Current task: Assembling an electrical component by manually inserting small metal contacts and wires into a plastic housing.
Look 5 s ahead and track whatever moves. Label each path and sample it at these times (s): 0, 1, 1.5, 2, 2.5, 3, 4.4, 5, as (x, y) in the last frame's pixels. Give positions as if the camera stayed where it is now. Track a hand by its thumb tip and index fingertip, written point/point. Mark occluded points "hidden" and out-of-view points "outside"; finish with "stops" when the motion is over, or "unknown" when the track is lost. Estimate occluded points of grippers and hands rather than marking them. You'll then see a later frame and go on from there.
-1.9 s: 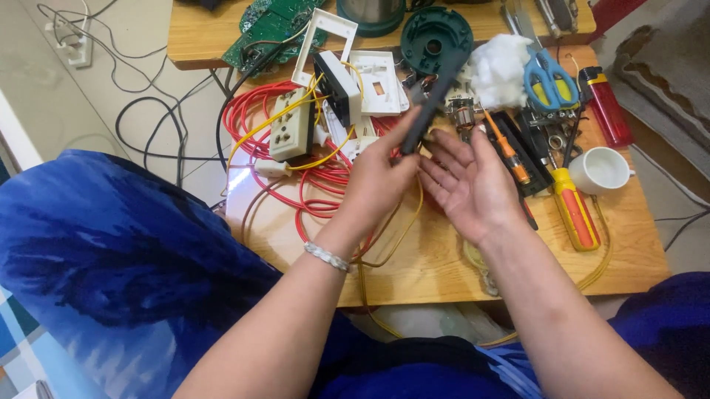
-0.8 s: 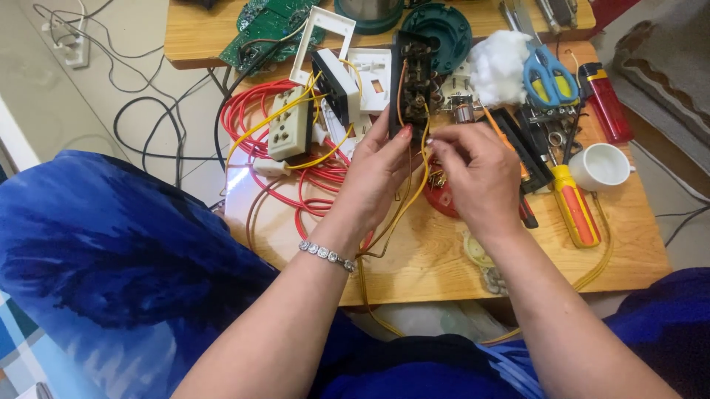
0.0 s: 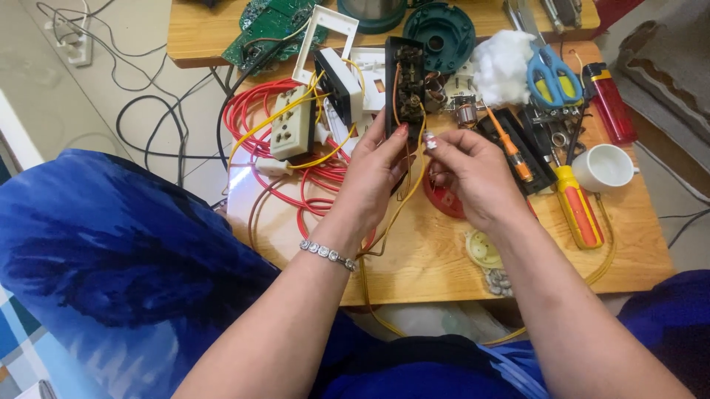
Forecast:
black power strip housing: (405, 89) (401, 85) (396, 84) (407, 71) (398, 79) (396, 82) (390, 86) (378, 92)
yellow and brown twin wire: (407, 199) (408, 205) (418, 217) (428, 220) (420, 221) (421, 223) (422, 228) (418, 222)
left hand: (405, 130)/(393, 102) (407, 133)/(390, 108) (397, 117)/(394, 102) (398, 116)/(402, 96) (380, 108)/(393, 102) (385, 114)/(390, 108) (384, 110)/(388, 103) (381, 114)/(383, 107)
right hand: (429, 142)/(431, 142) (415, 148)/(437, 136) (417, 151)/(435, 133) (423, 150)/(430, 140) (411, 149)/(417, 144) (415, 145)/(419, 142) (422, 151)/(420, 149) (420, 146)/(424, 125)

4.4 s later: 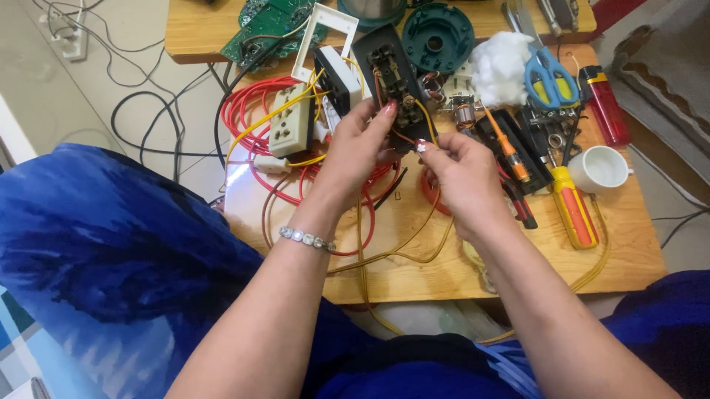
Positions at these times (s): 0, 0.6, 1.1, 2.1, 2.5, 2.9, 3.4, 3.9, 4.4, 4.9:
black power strip housing: (393, 85) (380, 91) (377, 91) (377, 91) (386, 84) (396, 88) (405, 81) (377, 91) (378, 83) (397, 94)
left hand: (387, 109)/(390, 102) (383, 113)/(385, 107) (381, 110)/(381, 104) (383, 115)/(382, 105) (391, 112)/(389, 100) (398, 117)/(399, 104) (405, 124)/(392, 90) (417, 135)/(394, 116) (409, 135)/(393, 122) (426, 149)/(411, 130)
right hand: (424, 150)/(422, 148) (422, 145)/(427, 124) (416, 153)/(422, 134) (427, 148)/(411, 137) (430, 150)/(431, 130) (430, 156)/(424, 146) (433, 147)/(427, 142) (413, 157)/(414, 147) (421, 138)/(426, 129) (432, 128)/(427, 124)

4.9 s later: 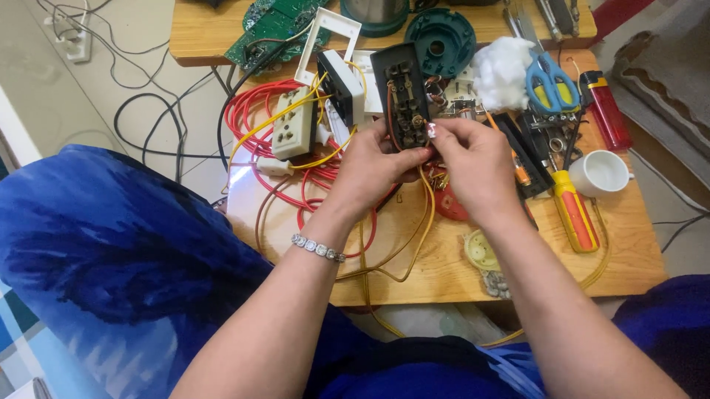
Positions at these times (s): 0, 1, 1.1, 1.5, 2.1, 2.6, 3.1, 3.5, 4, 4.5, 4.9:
black power strip housing: (402, 98) (371, 97) (372, 97) (371, 99) (382, 103) (384, 99) (373, 99) (375, 99) (408, 114) (404, 116) (409, 121)
left hand: (430, 153)/(415, 134) (398, 136)/(386, 133) (402, 134)/(391, 133) (402, 131)/(394, 134) (415, 140)/(405, 142) (415, 141)/(408, 137) (395, 143)/(386, 135) (401, 141)/(390, 133) (430, 160)/(416, 142) (423, 161)/(408, 145) (419, 168)/(419, 153)
right hand: (436, 132)/(431, 127) (408, 163)/(400, 161) (407, 162)/(399, 160) (409, 159)/(397, 162) (413, 163)/(403, 166) (415, 162)/(407, 162) (415, 155)/(417, 166) (432, 150)/(430, 151) (493, 162)/(491, 153) (503, 173)/(501, 163) (488, 187)/(520, 155)

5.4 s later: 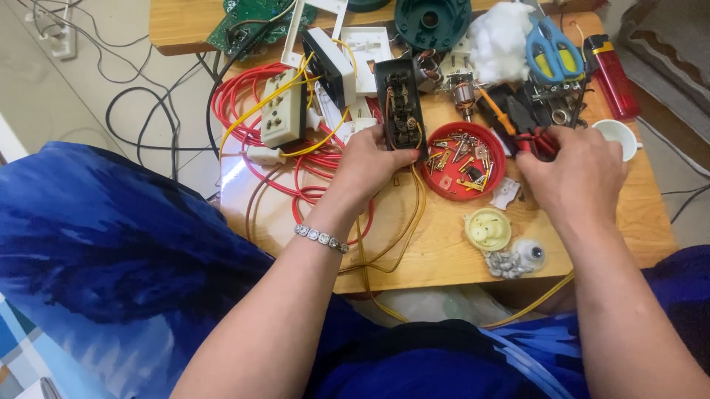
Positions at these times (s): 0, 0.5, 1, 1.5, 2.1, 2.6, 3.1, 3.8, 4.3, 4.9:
black power strip housing: (401, 106) (398, 107) (383, 100) (387, 103) (396, 109) (397, 109) (396, 110) (395, 110) (395, 106) (393, 105)
yellow and brown twin wire: (415, 219) (414, 219) (400, 213) (402, 216) (403, 220) (404, 220) (403, 221) (403, 220) (407, 218) (410, 216)
red and black pliers: (530, 137) (530, 144) (533, 152) stops
left hand: (411, 157)/(409, 143) (408, 156)/(407, 142) (394, 147)/(383, 130) (398, 149)/(387, 133) (403, 159)/(400, 151) (403, 160)/(400, 152) (403, 158)/(393, 146) (404, 157)/(393, 147) (411, 152)/(400, 139) (411, 145)/(401, 136)
right hand: (527, 151)/(546, 137) (521, 164)/(548, 133) (457, 140)/(455, 133) (475, 158)/(469, 150) (515, 160)/(490, 158) (509, 165)/(482, 164) (485, 169)/(472, 161) (465, 176)/(466, 172) (454, 162)/(451, 156) (446, 146)/(443, 145)

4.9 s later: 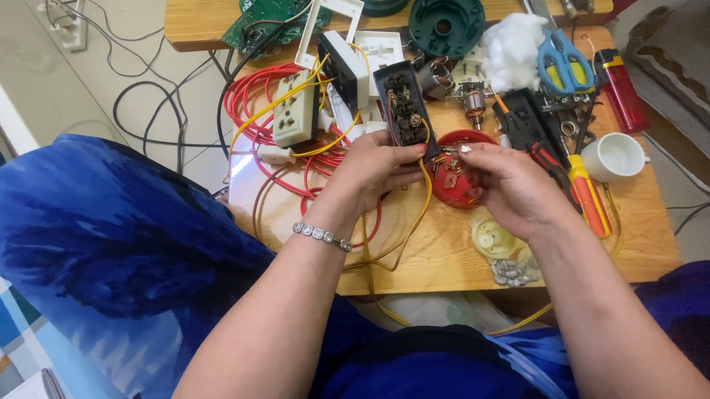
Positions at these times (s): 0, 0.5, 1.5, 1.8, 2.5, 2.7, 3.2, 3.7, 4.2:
right hand: (458, 151)/(455, 150) (472, 156)/(474, 152) (479, 167)/(482, 162) (476, 181)/(477, 178) (477, 172)/(467, 163) (464, 167)/(457, 157) (447, 166)/(448, 161) (477, 175)/(476, 170) (478, 186)/(477, 176)

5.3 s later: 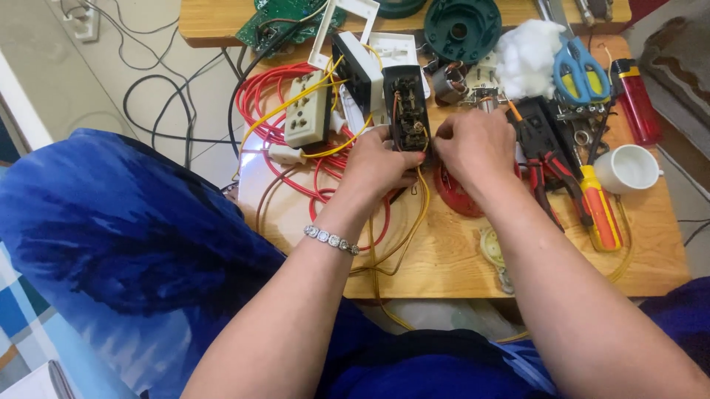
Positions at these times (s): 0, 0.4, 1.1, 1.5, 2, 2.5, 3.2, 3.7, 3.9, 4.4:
black power strip housing: (407, 112) (407, 113) (412, 107) (429, 107) (454, 96) (461, 98) (466, 96) (455, 90) (454, 93) (463, 91)
yellow and brown twin wire: (417, 224) (418, 224) (423, 220) (428, 221) (435, 220) (433, 221) (434, 221) (428, 214) (433, 215) (438, 218)
small metal clamp plate: hidden hidden (474, 134) (472, 140) (463, 129) (448, 136) (471, 136) (489, 135) (468, 140) (454, 145)
left hand: (421, 156)/(405, 137) (422, 154)/(404, 137) (432, 147)/(408, 124) (444, 151)/(415, 110) (464, 145)/(432, 85) (456, 150)/(429, 92) (458, 164)/(435, 99) (448, 154)/(432, 86) (451, 159)/(434, 84) (458, 165)/(443, 80)
right hand: (439, 138)/(441, 136) (443, 143)/(440, 141) (476, 137)/(469, 134) (479, 136)/(473, 129) (460, 125)/(464, 130) (450, 135)/(463, 144) (455, 132)/(470, 142) (502, 138)/(497, 117) (484, 143)/(477, 130) (479, 145)/(482, 131)

